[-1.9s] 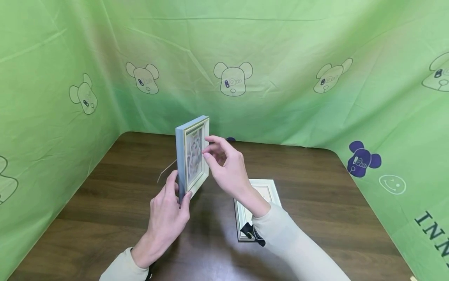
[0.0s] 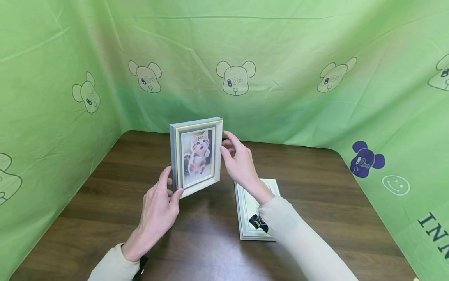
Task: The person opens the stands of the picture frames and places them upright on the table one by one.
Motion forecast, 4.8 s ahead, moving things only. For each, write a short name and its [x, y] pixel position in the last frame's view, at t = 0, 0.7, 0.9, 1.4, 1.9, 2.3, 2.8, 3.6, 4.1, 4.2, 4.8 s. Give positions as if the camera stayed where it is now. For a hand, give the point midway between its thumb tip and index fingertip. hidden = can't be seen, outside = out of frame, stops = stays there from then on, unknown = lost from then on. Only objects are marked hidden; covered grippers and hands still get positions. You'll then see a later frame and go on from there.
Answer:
left hand: [190, 179] [188, 176] [187, 175] [188, 173] [189, 173] [187, 174] [186, 175] [185, 174] stops
right hand: [234, 139] [236, 140] [236, 141] [236, 144] [235, 148] [233, 150] [231, 153] [229, 154] [227, 155] [227, 155] [230, 160]

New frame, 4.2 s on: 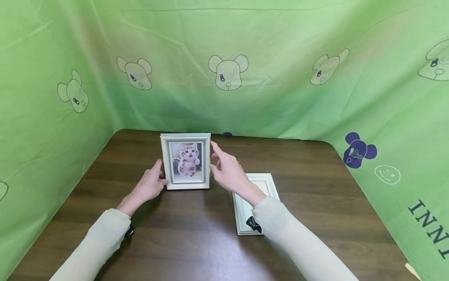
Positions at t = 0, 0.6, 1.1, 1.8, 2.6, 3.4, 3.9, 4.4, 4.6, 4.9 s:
left hand: [179, 173] [177, 171] [175, 169] [223, 188] [240, 201] [253, 215] [250, 214] stops
right hand: [222, 152] [224, 157] [238, 161] [259, 170] [273, 177] [284, 188] [289, 200] [285, 196] [284, 198] [285, 200]

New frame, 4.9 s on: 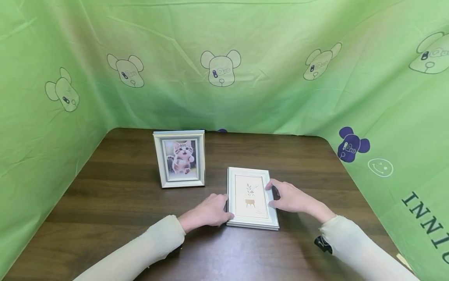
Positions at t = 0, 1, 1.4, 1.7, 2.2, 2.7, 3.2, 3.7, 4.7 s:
left hand: [243, 209] [242, 210] [242, 211] [241, 210] [242, 208] [243, 201] [241, 196] [241, 200] [242, 202]

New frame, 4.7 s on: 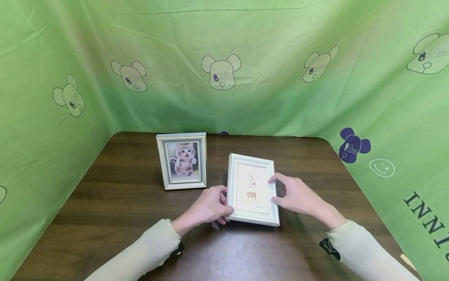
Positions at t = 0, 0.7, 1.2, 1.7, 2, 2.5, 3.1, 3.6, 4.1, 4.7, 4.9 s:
white picture frame with plant print: [252, 189] [253, 186] [254, 184] [253, 182] [252, 181] [250, 179] [250, 178] [251, 177] [250, 175] [247, 173] [247, 172]
left hand: [243, 202] [244, 198] [245, 198] [245, 197] [244, 197] [243, 195] stops
right hand: [282, 191] [283, 188] [284, 186] [284, 185] [283, 184] [282, 181] [282, 180] [282, 178] [285, 172] [272, 161] [267, 159]

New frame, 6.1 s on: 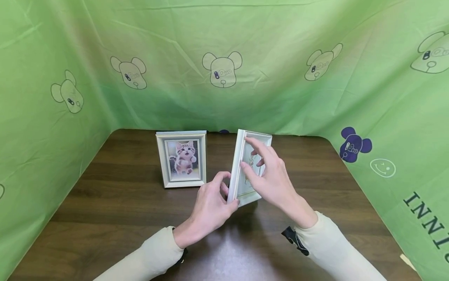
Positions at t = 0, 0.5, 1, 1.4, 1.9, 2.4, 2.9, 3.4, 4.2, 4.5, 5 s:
left hand: [247, 189] [248, 188] [250, 187] [250, 185] [250, 185] [252, 186] [253, 190] [250, 187] [249, 181] stops
right hand: [256, 152] [256, 146] [256, 140] [256, 136] [256, 134] [257, 135] [261, 137] [265, 139] stops

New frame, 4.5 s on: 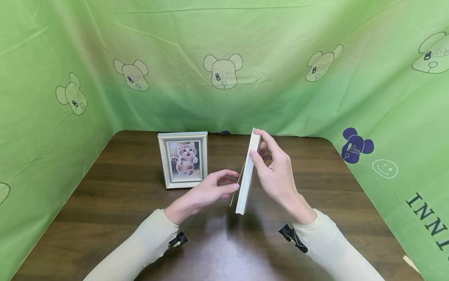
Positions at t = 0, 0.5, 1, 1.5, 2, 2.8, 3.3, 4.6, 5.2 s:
left hand: [251, 181] [252, 181] [251, 180] [249, 179] [247, 179] [244, 178] [241, 178] [248, 182] [255, 188]

